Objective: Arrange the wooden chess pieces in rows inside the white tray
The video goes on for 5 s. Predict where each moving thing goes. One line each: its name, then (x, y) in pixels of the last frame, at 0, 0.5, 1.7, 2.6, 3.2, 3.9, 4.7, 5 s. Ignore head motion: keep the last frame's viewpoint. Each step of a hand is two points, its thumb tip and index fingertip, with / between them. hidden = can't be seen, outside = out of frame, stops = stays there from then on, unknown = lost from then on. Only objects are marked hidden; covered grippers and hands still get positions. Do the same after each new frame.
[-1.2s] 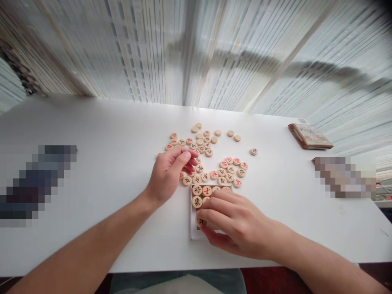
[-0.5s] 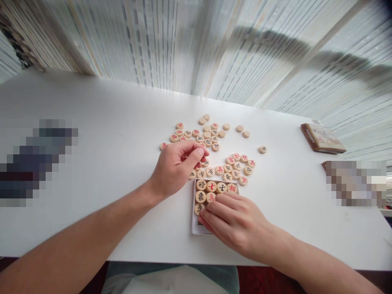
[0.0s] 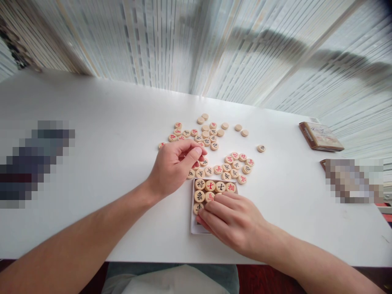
round wooden chess piece with black chariot character: (213, 131) (213, 131) (213, 131) (211, 131) (215, 141) (218, 159) (220, 158) (220, 161)
left hand: (203, 148)/(207, 157) (188, 135)/(193, 142) (183, 138)/(184, 139) (181, 136)/(185, 138) (198, 144)/(196, 143) (217, 160)/(219, 158) (217, 164)/(222, 154) (216, 169)/(222, 157)
right hand: (200, 213)/(210, 224) (249, 154)/(247, 166) (247, 145)/(245, 152) (209, 129)/(213, 132) (212, 141)/(213, 141) (219, 161)/(217, 156) (219, 160)/(217, 153) (217, 169)/(217, 158)

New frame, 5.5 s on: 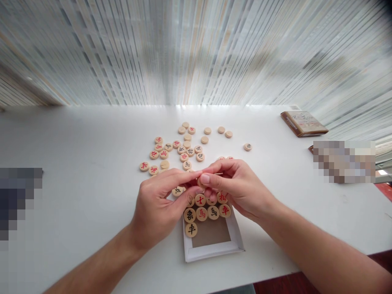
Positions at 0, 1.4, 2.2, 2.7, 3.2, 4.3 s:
round wooden chess piece with black chariot character: (202, 180) (204, 183) (196, 174) (196, 177) stops
left hand: (198, 188)/(209, 173) (202, 192)/(212, 175) (197, 177)/(197, 167) (202, 185)/(198, 171) (200, 182)/(199, 174) (200, 187)/(201, 167)
right hand: (198, 185)/(201, 180) (200, 190)/(205, 184) (197, 189)/(201, 171) (196, 179)/(189, 170) (194, 187)/(193, 174) (197, 176)/(196, 195)

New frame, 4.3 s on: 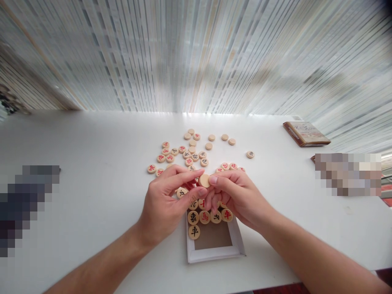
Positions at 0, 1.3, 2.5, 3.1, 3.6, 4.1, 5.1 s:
round wooden chess piece with black chariot character: (205, 180) (210, 189) (202, 180) (207, 182) (205, 184) (204, 237) (194, 234)
left hand: (205, 190)/(207, 171) (209, 193)/(219, 182) (203, 187)/(207, 172) (202, 182)/(210, 175) (204, 182)/(208, 179) (190, 173)/(196, 181) (191, 175)/(196, 185)
right hand: (203, 180)/(201, 198) (206, 198)/(209, 205) (204, 185)/(198, 192) (198, 196)/(206, 181) (204, 189)/(201, 182) (209, 244)/(204, 236) (201, 243)/(194, 239)

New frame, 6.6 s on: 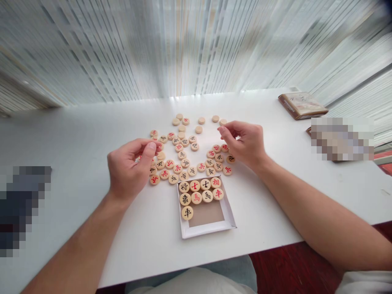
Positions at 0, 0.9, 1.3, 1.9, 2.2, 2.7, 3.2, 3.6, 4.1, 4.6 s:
left hand: (153, 144)/(161, 146) (134, 146)/(141, 148) (152, 158)/(156, 158) (158, 161)/(161, 161) (156, 161)/(160, 160) (154, 160)/(158, 159) (154, 157)/(157, 158) (154, 157)/(157, 158) (147, 153)/(151, 150) (148, 155)/(152, 152)
right hand: (221, 128)/(222, 137) (219, 132)/(218, 138) (216, 136)/(215, 143) (215, 138)/(214, 145) (214, 138)/(213, 145) (230, 119)/(223, 126) (222, 131)/(219, 135) (226, 129)/(224, 135) (228, 125)/(226, 131) (214, 151)/(216, 148)

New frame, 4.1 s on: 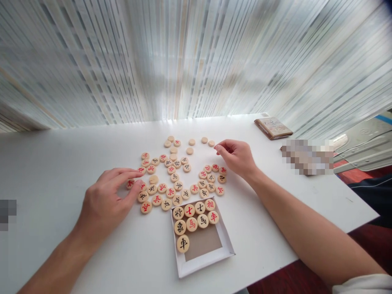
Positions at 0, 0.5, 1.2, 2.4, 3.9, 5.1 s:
round wooden chess piece with red cannon character: (208, 168) (206, 170) (179, 202) (186, 209) (182, 213) (183, 209)
left hand: (139, 179)/(143, 175) (140, 180)/(144, 177) (182, 202)/(181, 197) (184, 217)/(191, 202) (182, 217)/(186, 210) (187, 218)/(191, 204)
right hand: (217, 147)/(215, 152) (206, 173)/(208, 169) (177, 211)/(175, 196) (177, 222)/(177, 214) (186, 214)/(189, 225) (182, 236)/(187, 208)

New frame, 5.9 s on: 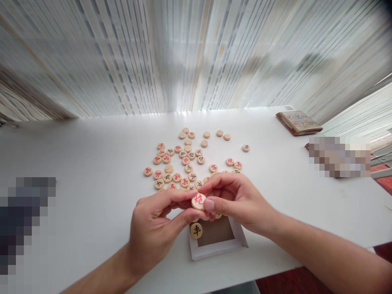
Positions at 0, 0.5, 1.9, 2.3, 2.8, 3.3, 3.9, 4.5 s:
round wooden chess piece with red cannon character: (198, 201) (199, 194) (204, 206) (208, 210) (208, 210) (203, 197) (199, 196) (212, 198)
left hand: (203, 211)/(203, 195) (195, 200)/(202, 190) (205, 212)/(210, 198) (207, 218)/(212, 201) (209, 218)/(213, 201) (201, 203)/(203, 191) (200, 200)/(198, 190) (186, 185)/(187, 182)
right hand: (203, 213)/(201, 195) (200, 212)/(201, 195) (205, 224)/(208, 221) (207, 210)/(210, 228) (205, 224)/(211, 225) (209, 200)/(200, 196) (205, 204)/(201, 196) (214, 205)/(208, 203)

